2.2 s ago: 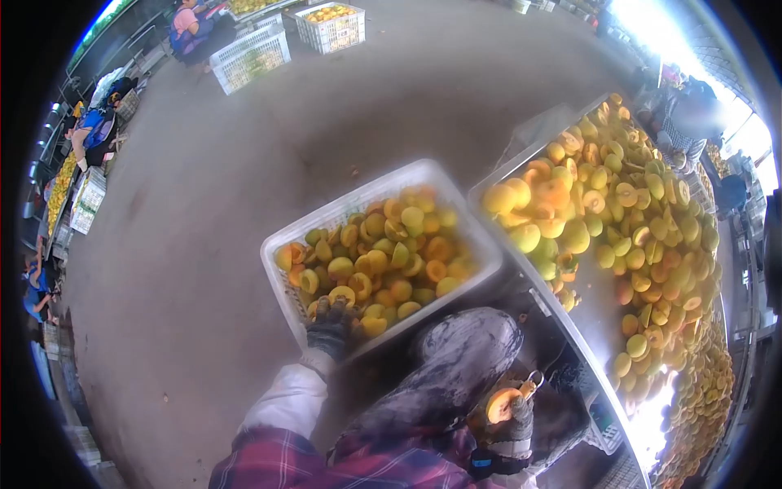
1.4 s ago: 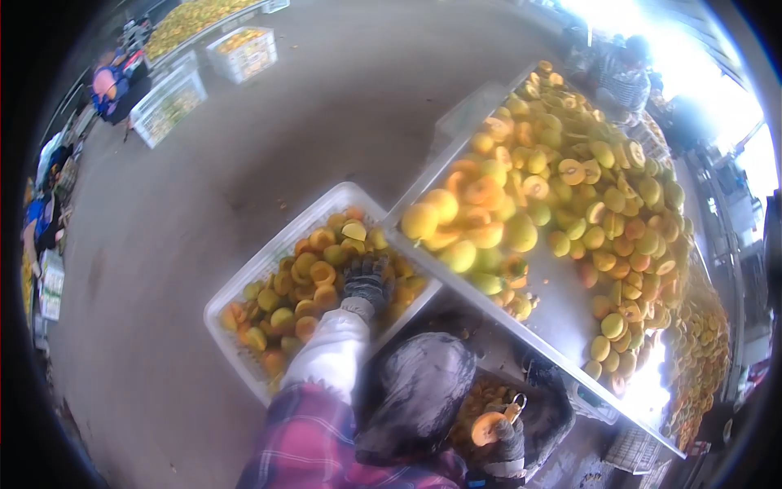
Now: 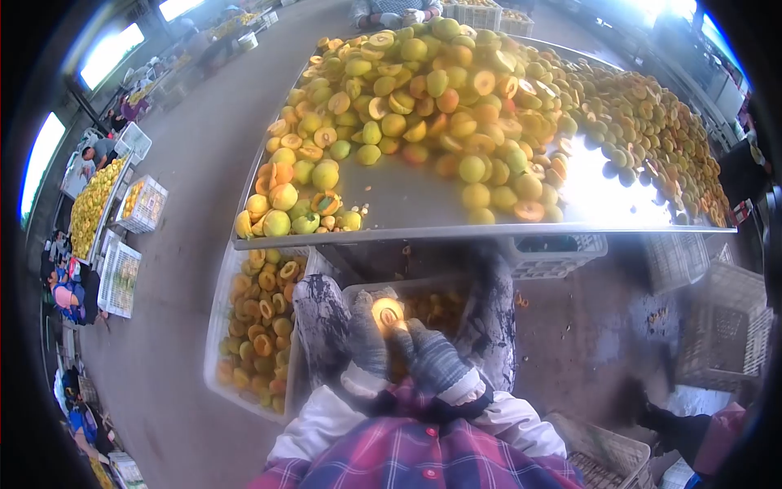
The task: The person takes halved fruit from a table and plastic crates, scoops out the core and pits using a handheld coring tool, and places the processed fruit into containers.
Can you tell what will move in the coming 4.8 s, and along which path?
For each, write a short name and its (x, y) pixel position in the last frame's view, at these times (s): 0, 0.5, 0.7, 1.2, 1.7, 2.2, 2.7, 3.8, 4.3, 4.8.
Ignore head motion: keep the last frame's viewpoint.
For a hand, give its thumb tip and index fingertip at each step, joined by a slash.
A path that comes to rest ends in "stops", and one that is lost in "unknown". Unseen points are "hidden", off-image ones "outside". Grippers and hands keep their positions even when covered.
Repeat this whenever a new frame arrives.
metal coring tool: (393, 323) (393, 322) (392, 322) (392, 322) (390, 330) (389, 338) (388, 347) (451, 328) (416, 333) (431, 329)
orange peach half: (387, 314) (381, 314) (377, 314) (370, 313) (437, 302) (352, 311) (272, 316) hidden hidden hidden
yellow peach half: (475, 196) (475, 196) (475, 196) (475, 196) hidden hidden hidden (430, 179) (383, 281) (391, 292)
left hand: (370, 309)/(367, 297) (332, 299)/(347, 288) (304, 296)/(318, 289) (346, 285)/(372, 295) (430, 276)/(436, 303) (392, 249)/(407, 275) (276, 299)/(278, 285) (425, 158)/(434, 170) (397, 269)/(398, 262) (370, 263)/(399, 264)
right hand: (403, 353)/(393, 325) (387, 337)/(381, 318) (372, 341)/(366, 323) (391, 343)/(386, 319) (418, 356)/(413, 328) (409, 333)/(404, 305) (396, 371)/(389, 359) (463, 333)/(445, 335) (416, 346)/(395, 348) (440, 351)/(424, 335)

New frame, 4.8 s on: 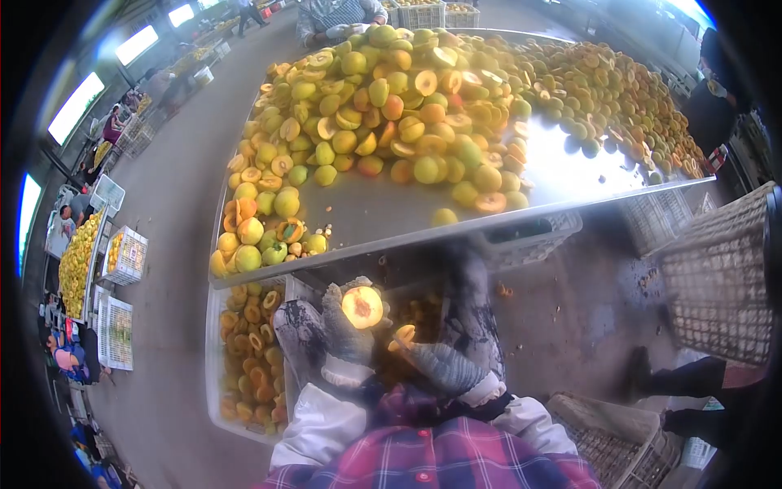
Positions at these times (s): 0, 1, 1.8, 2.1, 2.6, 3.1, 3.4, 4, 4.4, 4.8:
metal coring tool: (402, 337) (384, 333) (405, 341) (390, 334) (384, 324) (371, 350) (401, 375) (426, 341) (409, 309) (376, 307)
yellow peach half: (362, 307) (379, 326) (395, 333) (391, 319) (382, 308) (354, 344) hidden hidden hidden hidden
yellow-green peach half: (444, 218) (444, 218) (444, 218) (444, 218) (444, 218) (444, 218) (444, 218) (451, 215) (365, 265) (366, 306)
left hand: (334, 284)/(363, 280) (361, 313)/(367, 308) (362, 293)/(381, 308) (374, 282)/(391, 301) (359, 269)/(394, 296) (313, 301)/(364, 307) (248, 312)/(241, 309) (458, 209)/(439, 196) (344, 237)/(371, 240) (376, 294)/(369, 279)
right hand: (413, 359)/(397, 344) (389, 353)/(385, 325) (398, 348)/(389, 360) (396, 346)/(384, 347) (383, 335)/(374, 344) (382, 369)/(373, 360) (393, 379)/(399, 375) (424, 336)/(417, 342) (407, 315)/(398, 307) (379, 334)/(373, 322)

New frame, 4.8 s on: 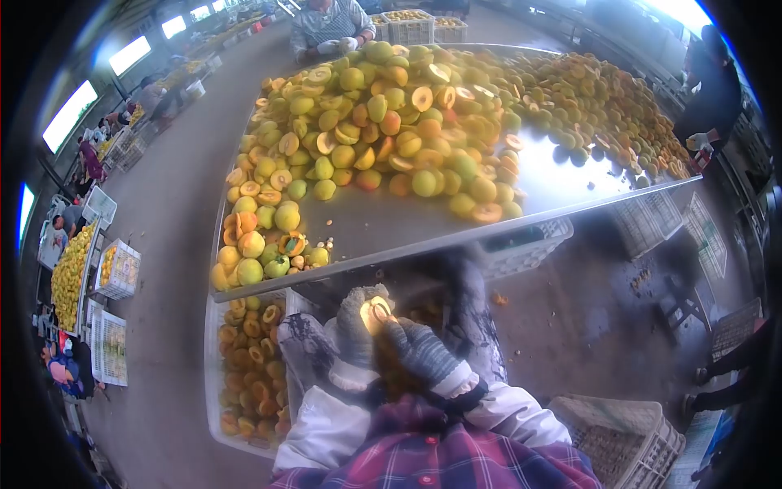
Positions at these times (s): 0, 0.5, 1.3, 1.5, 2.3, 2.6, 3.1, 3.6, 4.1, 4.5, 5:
metal coring tool: (384, 315) (398, 326) (414, 325) (409, 335) (401, 379) (406, 360) (432, 325) (381, 308) (392, 320) (409, 319) (414, 319)
yellow-green peach half: (375, 314) (395, 322) (402, 322) (406, 321) hidden hidden hidden hidden hidden hidden hidden
yellow-green peach half: (424, 182) (424, 182) (424, 182) (424, 182) (424, 182) (426, 183) (376, 220) (364, 306) (383, 314) (399, 314) (405, 317)
left hand: (385, 302)/(377, 287) (394, 306)/(391, 298) (393, 283)/(396, 281) (406, 322)/(401, 285) (255, 294)/(239, 283) (438, 192)/(426, 162) (373, 197)/(384, 201) (372, 294)/(364, 272) (362, 291)/(375, 290) (380, 291)/(407, 293) (401, 288)/(420, 291)
right hand: (388, 341)/(381, 330) (396, 352)/(397, 335) (418, 332)/(406, 350) (417, 327)/(393, 338) (397, 378)/(406, 383) (407, 366)/(409, 369) (434, 323)/(424, 325) (387, 332)/(379, 312) (393, 345)/(387, 312) (409, 328)/(398, 320) (421, 324)/(405, 324)

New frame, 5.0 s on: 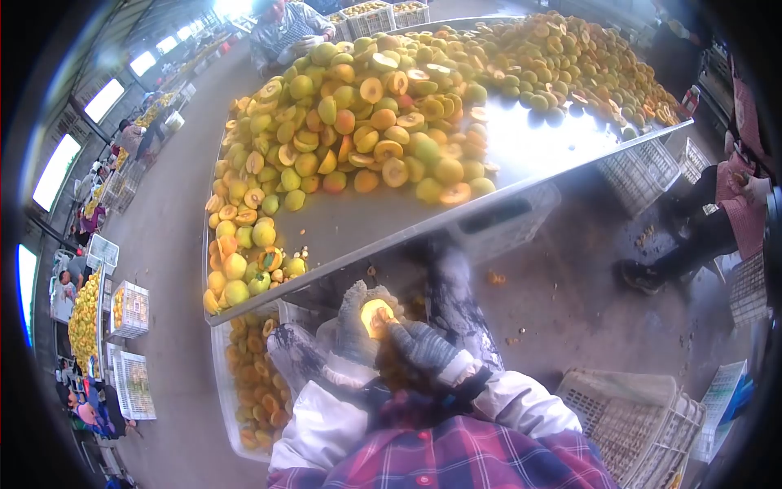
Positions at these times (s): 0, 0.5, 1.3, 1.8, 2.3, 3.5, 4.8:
metal coring tool: (385, 318) (385, 326) (382, 330) (381, 336) (370, 337) (395, 342) (361, 325)
yellow-green peach half: (376, 317) (379, 327) (387, 329) (386, 330) (371, 324) hidden hidden
yellow peach half: hidden hidden hidden hidden hidden (383, 179) (348, 320)
left hand: (361, 291)/(383, 290) (355, 298)/(382, 298) (376, 304)/(391, 306) (400, 335)/(399, 318) (373, 320)/(383, 307) (386, 189)/(385, 172) (330, 301)/(349, 296)
right hand: (391, 323)/(379, 324) (382, 377)/(386, 329) (385, 351)/(379, 344) (395, 346)/(387, 337) (374, 353)/(367, 359) (397, 342)/(390, 347) (361, 338)/(359, 331)

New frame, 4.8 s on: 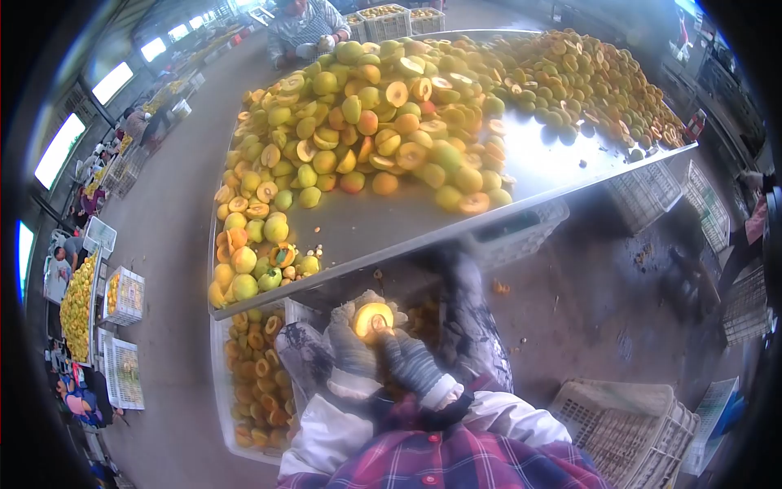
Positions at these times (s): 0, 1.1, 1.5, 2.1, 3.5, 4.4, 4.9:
metal coring tool: (380, 326) (415, 312) (404, 322) (403, 332) (409, 325) (417, 346) (401, 338)
yellow peach half: (373, 320) (411, 305) (398, 318) (400, 326) (409, 317) (412, 338) (403, 337)
left hand: (356, 300)/(374, 296) (423, 303)/(418, 281) (388, 301)/(399, 294) (405, 319)/(397, 301) (402, 306)/(401, 294) (420, 338)/(424, 324) (403, 331)/(405, 321)
right hand: (380, 340)/(376, 333) (421, 314)/(406, 327) (407, 331)/(401, 334) (406, 352)/(399, 339) (411, 333)/(400, 340) (419, 345)/(418, 362) (409, 379)/(402, 352)

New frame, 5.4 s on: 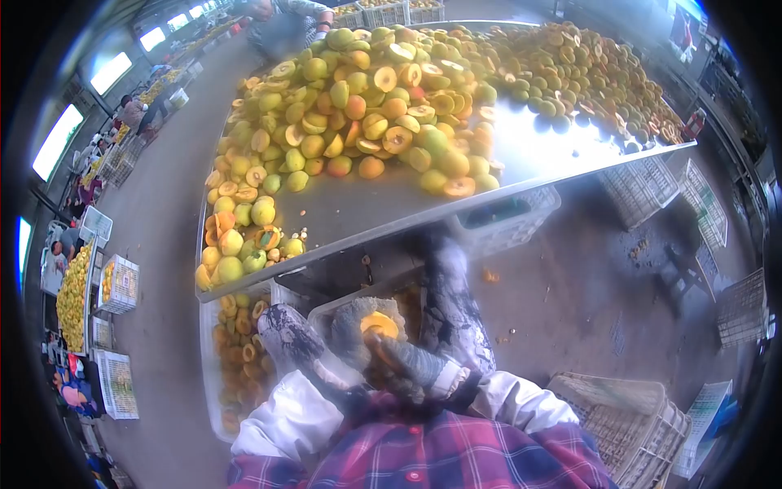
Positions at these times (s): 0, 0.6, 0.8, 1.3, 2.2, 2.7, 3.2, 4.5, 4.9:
metal coring tool: (371, 335) (369, 364) (354, 371) (386, 334) (353, 294) (366, 305) (386, 302) (376, 350) (388, 336)
orange-yellow peach half: (371, 167) (371, 167) (371, 167) (373, 177) (326, 295) (354, 301) (378, 297) hidden hidden
left hand: (380, 323)/(379, 309) (212, 357)/(208, 354) (238, 277)/(224, 269) (378, 176)/(371, 158) (297, 293)/(323, 273) (355, 287)/(351, 275) (372, 270)/(382, 276) (234, 335)/(220, 332) (381, 180)/(391, 159)
right hand: (385, 336)/(372, 339) (365, 376)/(365, 382) (364, 354)/(357, 378) (384, 326)/(379, 335) (368, 302)/(354, 310) (377, 298)/(361, 311) (382, 317)/(378, 324) (373, 351)/(368, 368) (381, 340)/(370, 346)

